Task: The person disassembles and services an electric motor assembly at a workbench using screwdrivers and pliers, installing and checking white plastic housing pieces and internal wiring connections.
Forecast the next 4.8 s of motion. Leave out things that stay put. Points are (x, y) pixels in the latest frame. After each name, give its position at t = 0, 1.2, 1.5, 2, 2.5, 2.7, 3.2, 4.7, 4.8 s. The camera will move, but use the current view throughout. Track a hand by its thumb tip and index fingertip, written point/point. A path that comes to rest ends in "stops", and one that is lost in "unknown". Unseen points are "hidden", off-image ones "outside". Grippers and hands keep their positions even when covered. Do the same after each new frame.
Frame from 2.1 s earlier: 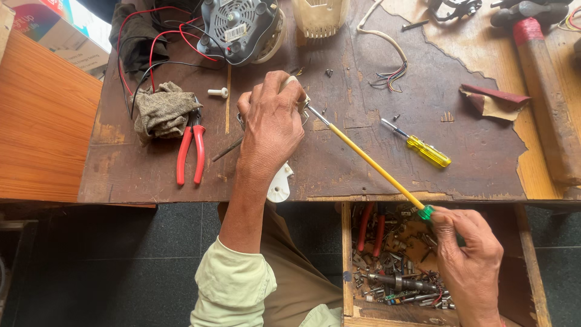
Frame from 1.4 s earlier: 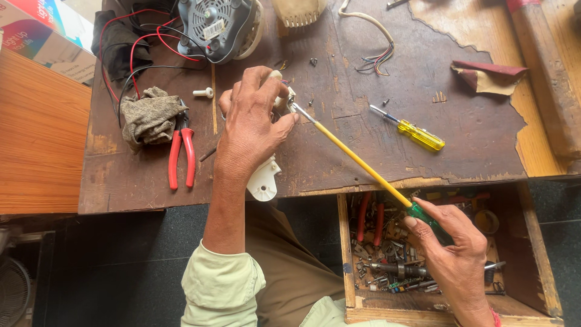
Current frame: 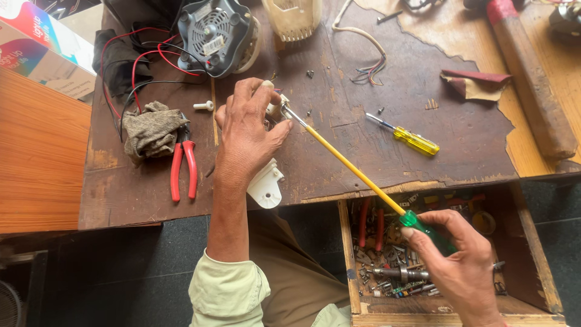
long screwdriver with green handle and yellow shaft: (369, 183) (383, 165) (385, 161) (386, 158) (389, 158) (392, 154) (386, 158) (372, 156) (374, 156)
electric fan motor with white plastic bracket: (258, 127) (257, 129) (255, 129) (255, 130) (254, 131) (253, 132) (252, 133) (247, 137) (248, 137)
left hand: (291, 128)/(279, 104) (284, 127)/(276, 101) (284, 126)/(274, 101) (283, 126)/(273, 101) (282, 125)/(271, 101) (282, 126)/(271, 101) (278, 125)/(268, 104) (271, 129)/(262, 93) (271, 126)/(264, 95)
right hand: (411, 235)/(417, 224) (434, 211)/(444, 197) (445, 204)/(446, 188) (448, 197)/(449, 180) (453, 206)/(472, 189) (486, 185)/(474, 189) (450, 206)/(459, 169) (432, 192)/(426, 197) (434, 194)/(429, 198)

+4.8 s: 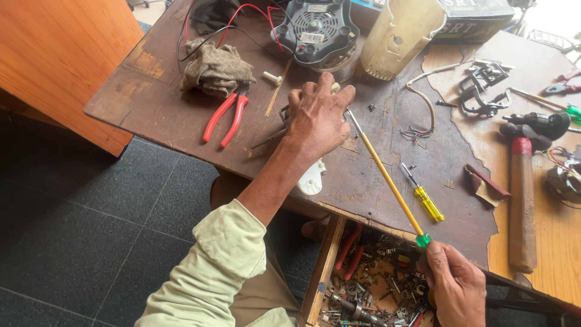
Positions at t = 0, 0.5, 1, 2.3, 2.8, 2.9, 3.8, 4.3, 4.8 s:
long screwdriver with green handle and yellow shaft: (398, 195) (408, 192) (434, 196) (417, 201) (436, 194) (425, 188) (404, 165) stops
electric fan motor with white plastic bracket: (315, 123) (315, 119) (330, 118) (329, 119) (329, 118) (329, 117) (328, 117) (328, 119) (323, 117)
left hand: (341, 125)/(350, 98) (338, 123)/(344, 107) (353, 127)/(357, 103) (353, 130)/(356, 108) (351, 131)/(340, 123) (354, 132)/(343, 129) (317, 119)/(330, 104) (326, 128)/(329, 111) (293, 154)/(278, 148)
right hand: (433, 248)/(422, 250) (436, 245)/(449, 235) (442, 244)/(453, 226) (422, 257)/(426, 238) (435, 244)/(439, 233) (423, 227)/(429, 219) (357, 154)/(345, 137) (355, 147)/(344, 143) (342, 146)/(359, 120)

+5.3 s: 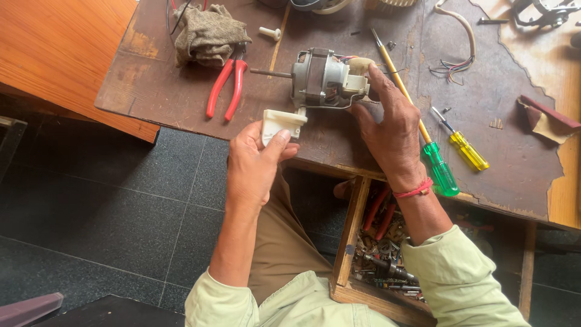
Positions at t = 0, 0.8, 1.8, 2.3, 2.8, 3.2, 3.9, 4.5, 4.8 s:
electric fan motor with white plastic bracket: (320, 80) (323, 79) (344, 35) (344, 47) (335, 39) (342, 54) (352, 41) (362, 41) (359, 40)
left hand: (286, 130)/(287, 123) (291, 136)/(296, 125) (306, 108)/(302, 94) (316, 105)/(291, 73) (301, 101)/(299, 87) (298, 96)/(291, 79) (307, 96)/(305, 80) (299, 101)/(307, 86) (306, 104)/(303, 85)
right hand: (354, 107)/(373, 65) (356, 106)/(376, 64) (398, 79)/outside (381, 73)/outside (374, 74)/outside (358, 99)/outside (363, 59)/outside (392, 41)/outside (385, 37)/outside

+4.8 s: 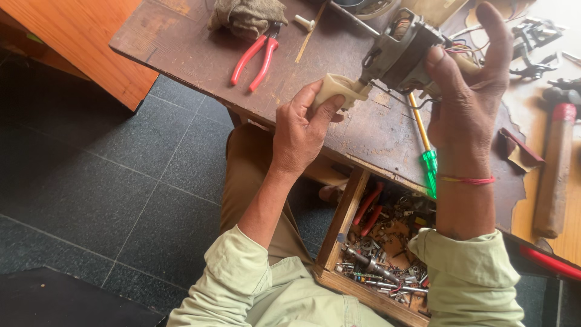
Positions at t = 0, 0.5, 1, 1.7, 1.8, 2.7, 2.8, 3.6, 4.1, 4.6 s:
electric fan motor with white plastic bracket: (404, 53) (391, 67) (388, 66) (403, 48) (400, 48) (379, 60) (376, 58) (382, 43) (388, 63) (386, 70)
left hand: (342, 97)/(339, 81) (331, 100)/(338, 91) (338, 106)/(333, 87) (356, 97)/(336, 95) (354, 100)/(334, 93) (337, 110)/(342, 78) (336, 109)/(341, 77) (310, 81)/(324, 65) (309, 81)/(328, 73) (306, 80)/(323, 73)
right hand: (431, 54)/(485, 6) (419, 60)/(447, 32) (421, 63)/(423, 46) (434, 52)/(459, 2) (428, 51)/(452, 0) (419, 70)/outside (411, 67)/outside (429, 47)/outside (429, 56)/(429, 41) (441, 58)/(433, 46)

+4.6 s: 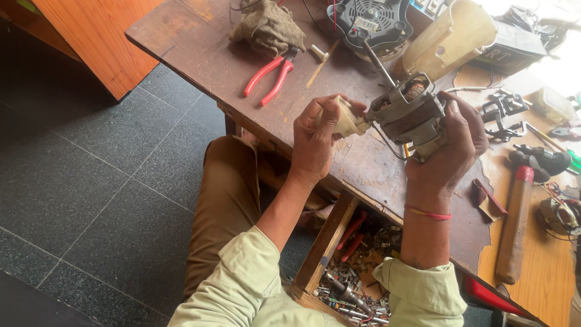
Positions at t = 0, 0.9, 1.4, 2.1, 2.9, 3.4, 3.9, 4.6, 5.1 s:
electric fan motor with white plastic bracket: (406, 111) (406, 109) (404, 109) (404, 100) (404, 84) (377, 71) (377, 72) (451, 107) (468, 123)
left hand: (334, 103)/(347, 101) (327, 100)/(348, 105) (326, 99)/(348, 106) (320, 106)/(338, 98) (331, 81)/(354, 86) (326, 78)/(357, 77) (322, 80)/(350, 80) (371, 104)/(381, 87) (399, 151)/(393, 112)
right hand: (454, 112)/(448, 100) (452, 107)/(445, 95) (450, 106)/(444, 95) (452, 98)/(450, 82) (449, 67)/(441, 63) (411, 47)/(416, 47) (412, 46)/(418, 42) (496, 118)/(492, 95) (513, 130)/(502, 110)

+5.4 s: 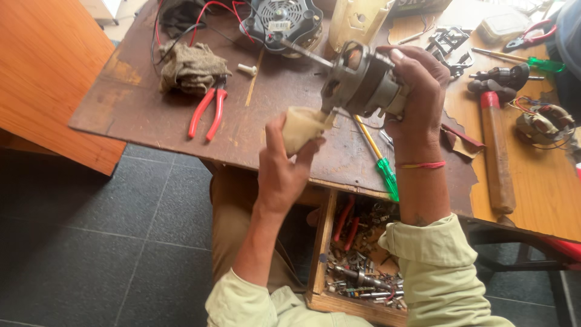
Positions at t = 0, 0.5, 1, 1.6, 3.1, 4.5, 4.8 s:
long screwdriver with green handle and yellow shaft: (369, 139) (369, 139) (369, 139) (369, 139) (369, 139) (360, 136) (369, 165)
electric fan motor with white plastic bracket: (361, 81) (359, 97) (351, 98) (301, 114) (298, 112) (306, 119) (306, 112)
left hand: (322, 138)/(297, 116) (323, 161)/(306, 143) (289, 159)/(279, 119) (269, 116)/(295, 93) (280, 114)/(283, 106) (315, 109)/(325, 97) (321, 108)/(328, 100)
right hand: (402, 62)/(386, 52) (402, 71)/(375, 59) (386, 69)/(361, 59) (355, 43)/(323, 38) (313, 131)/(312, 119) (372, 173)/(387, 160) (390, 209)/(387, 200)

